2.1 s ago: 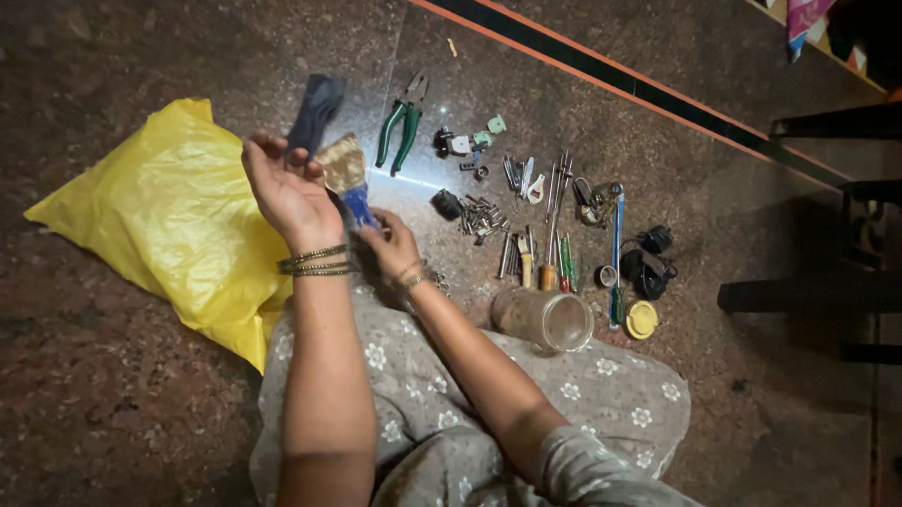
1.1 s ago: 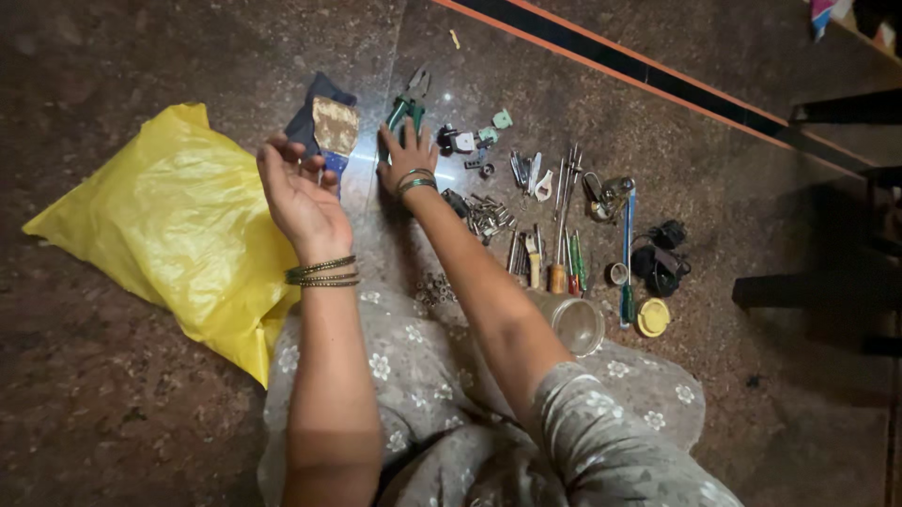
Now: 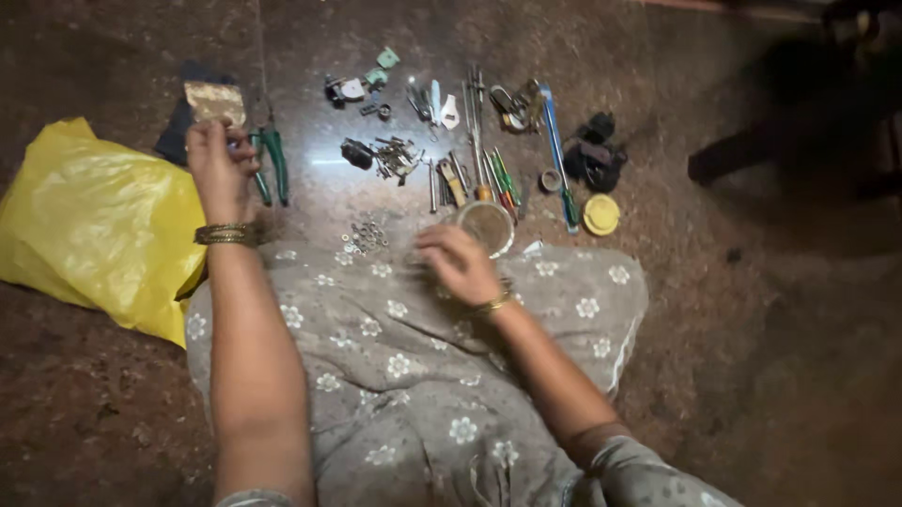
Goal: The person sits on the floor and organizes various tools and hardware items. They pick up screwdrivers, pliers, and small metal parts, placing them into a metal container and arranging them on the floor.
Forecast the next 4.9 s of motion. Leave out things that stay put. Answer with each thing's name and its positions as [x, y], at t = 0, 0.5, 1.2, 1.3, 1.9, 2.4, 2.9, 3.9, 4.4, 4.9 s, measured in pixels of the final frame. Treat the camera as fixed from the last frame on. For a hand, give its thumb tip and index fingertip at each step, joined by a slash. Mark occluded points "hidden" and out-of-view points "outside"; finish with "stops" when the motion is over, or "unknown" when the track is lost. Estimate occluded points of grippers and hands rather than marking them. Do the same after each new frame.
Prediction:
clear round jar: [483, 230] [483, 230] [483, 230] [483, 230] [483, 230] [483, 230] [495, 263] [435, 269] stops
left hand: [214, 120]/[221, 122] [272, 269]/[234, 270] [210, 344]/[194, 328] [229, 334]/[212, 324] [429, 365]/[407, 350] [414, 349]/[398, 335] [475, 348]/[450, 329] [489, 338]/[470, 303] [492, 330]/[461, 304] [481, 329]/[448, 313]
right hand: [427, 252]/[419, 242] [661, 224]/[675, 199] [665, 307]/[657, 295] [664, 317]/[661, 308] [662, 331]/[663, 317] [614, 282]/[625, 262] [539, 239]/[544, 233] [486, 252]/[497, 228] [572, 238]/[572, 232] [539, 216]/[545, 208]

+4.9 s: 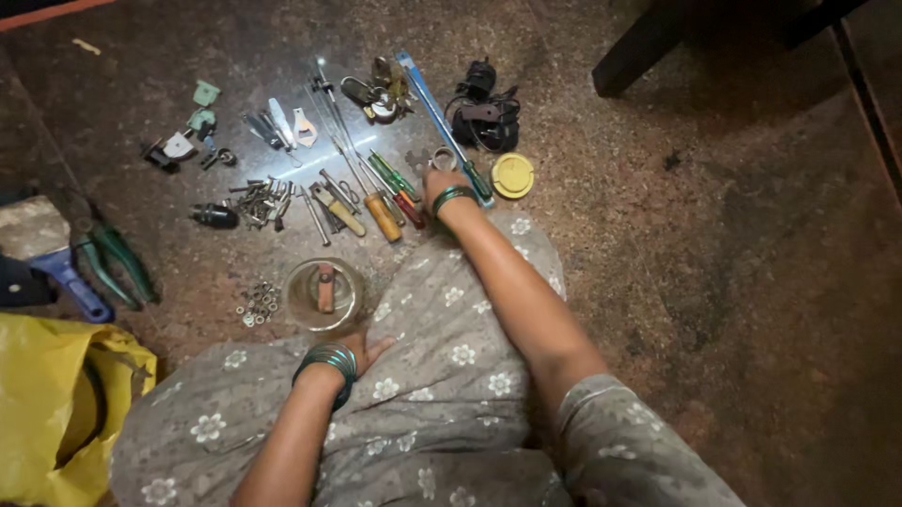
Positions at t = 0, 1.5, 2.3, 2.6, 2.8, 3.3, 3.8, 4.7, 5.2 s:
small green screwdriver: [397, 177] [380, 255] [339, 286] [324, 297] stops
orange screwdriver shaft: [406, 199] hidden hidden hidden hidden hidden [398, 183] [404, 167] hidden
left hand: [391, 342]/[362, 333] [346, 348]/[307, 270] [341, 349]/[304, 271] [340, 348]/[301, 269] [343, 346]/[303, 269] [349, 348]/[303, 269] stops
right hand: [425, 197]/[430, 184] [389, 228]/[388, 222] [399, 197]/[400, 198] [411, 188]/[415, 183] [404, 195]/[404, 190] [389, 209]/[400, 187] [393, 167]/[390, 157] [407, 154]/[398, 140] [377, 180]/[387, 170]

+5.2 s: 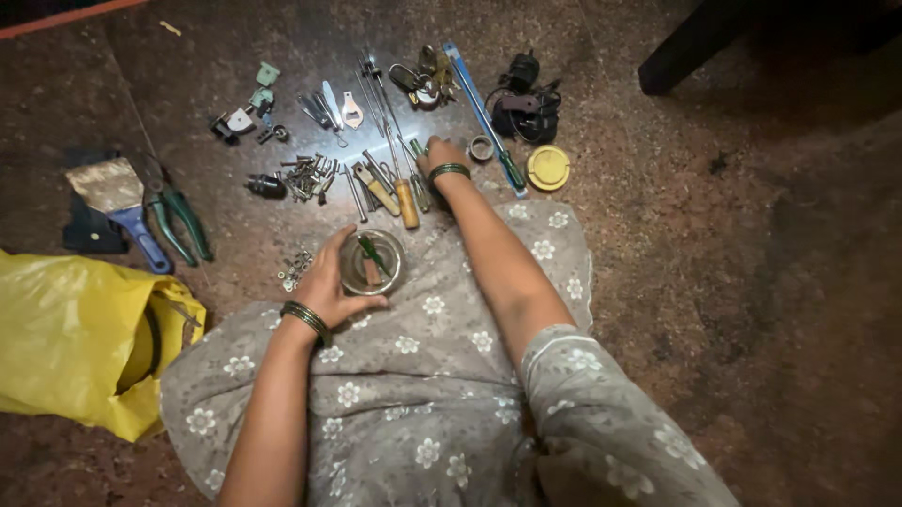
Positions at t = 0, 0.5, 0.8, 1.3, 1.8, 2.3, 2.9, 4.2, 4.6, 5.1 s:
green tester screwdriver handle: [417, 149] [299, 233] [280, 255] [282, 258] [285, 257] [279, 269] [309, 313] [324, 307] [329, 308] [338, 310]
left hand: [385, 306]/[349, 224] [327, 265]/[287, 226] [280, 261]/[281, 246] [272, 262]/[281, 247] [287, 258]/[283, 245] [289, 268]/[274, 255] [331, 314]/[301, 297] [334, 302]/[327, 289] [344, 305]/[333, 291] [350, 311]/[335, 295]
right hand: [420, 157]/[430, 149] [329, 239]/[326, 218] [335, 218]/[323, 183] [327, 248]/[322, 238] [325, 248]/[323, 238] [325, 252]/[323, 243] [372, 289]/[370, 272] [385, 303]/[375, 266] [383, 301]/[384, 276] [384, 306]/[386, 276]

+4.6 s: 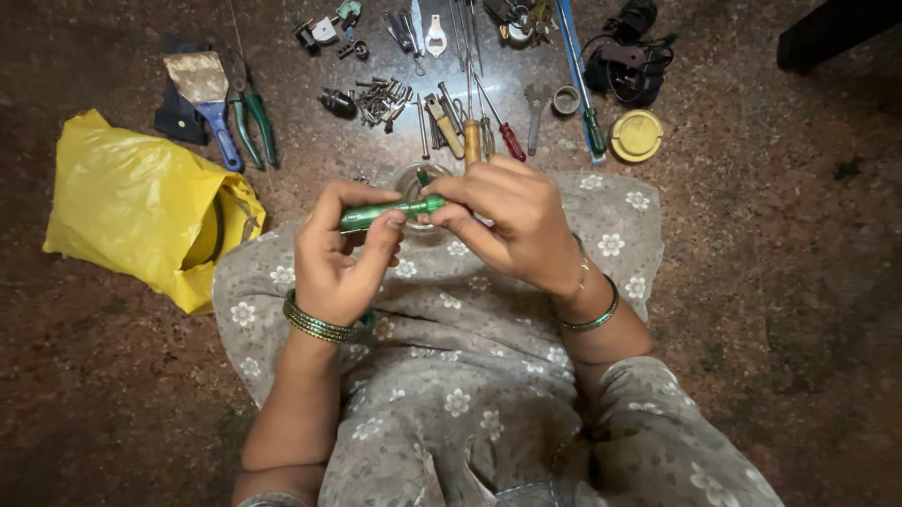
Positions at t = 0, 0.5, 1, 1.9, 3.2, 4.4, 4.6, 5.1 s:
green tester screwdriver handle: [381, 215] [388, 219] [387, 218] [386, 220] [390, 232] [389, 234] [387, 235] [380, 239]
left hand: [396, 217]/[388, 201] [400, 223]/[389, 204] [396, 223]/[388, 204] [392, 219]/[389, 211] [400, 240]/[392, 216] [406, 246]/[391, 221] [406, 242]/[391, 226] [396, 228]/[389, 246]
right hand: [434, 219]/[440, 193] [434, 224]/[442, 194] [431, 226]/[436, 194] [429, 230]/[434, 194] [434, 238]/[442, 207] [435, 241]/[442, 210] [433, 241]/[443, 210] [427, 246]/[432, 208]

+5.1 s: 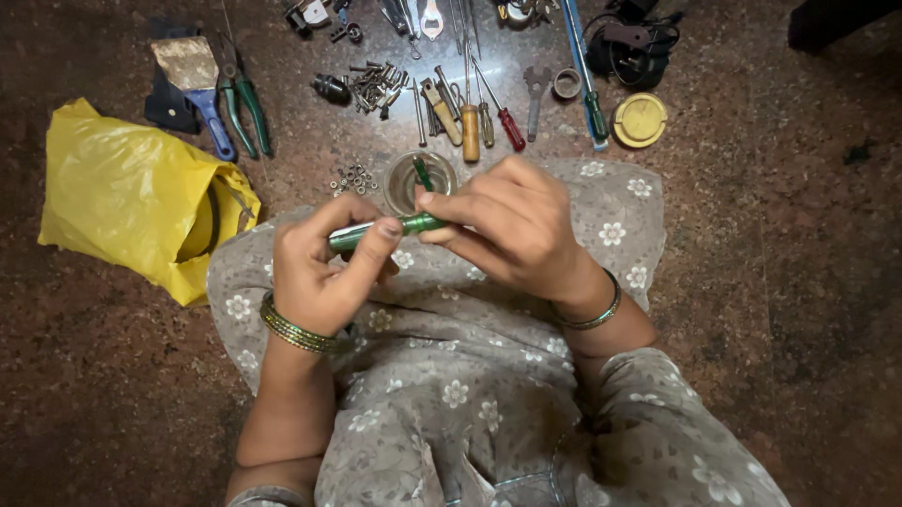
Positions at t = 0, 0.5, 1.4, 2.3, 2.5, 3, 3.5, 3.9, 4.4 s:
green tester screwdriver handle: [374, 232] [373, 234] [368, 214] [354, 212] [347, 203] [341, 202] hidden hidden hidden
orange screwdriver shaft: hidden hidden hidden hidden [430, 178] [397, 163] hidden hidden hidden
left hand: [390, 220]/[384, 240] [392, 224]/[382, 242] [405, 218]/[391, 186] [400, 206]/[356, 171] [383, 202]/[338, 164] [369, 195]/[324, 166] [405, 200]/[411, 176] [421, 180]/[423, 173] [417, 181]/[417, 172]
right hand: [422, 239]/[426, 200] [419, 241]/[427, 202] [409, 216]/[410, 184] [407, 221]/[393, 186] [455, 223]/[488, 117] [495, 52]/[492, 39] [435, 130]/[434, 118] [472, 87]/[474, 77] [473, 88]/[477, 77]

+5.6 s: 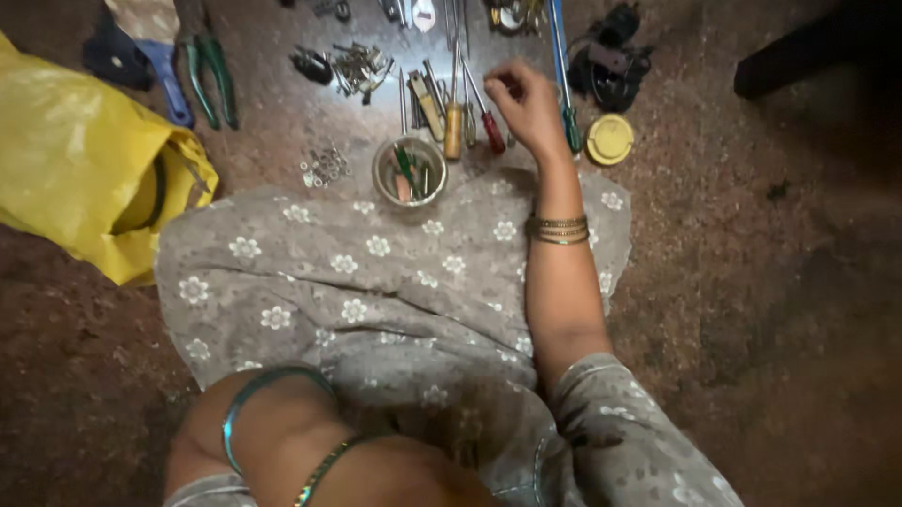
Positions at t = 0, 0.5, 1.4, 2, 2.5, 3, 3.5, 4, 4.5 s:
wooden-handled screwdriver: [454, 124] [454, 124] [487, 73] [434, 96] [370, 88] [283, 90] [263, 83] stops
right hand: [490, 87]/[492, 85] [473, 113]/[481, 108] [515, 80]/[516, 70] [477, 98]/[467, 78] [399, 104]/[406, 84] [270, 113]/[291, 109] [262, 150]/[253, 122] [495, 79]/[492, 68] [508, 85]/[508, 80]

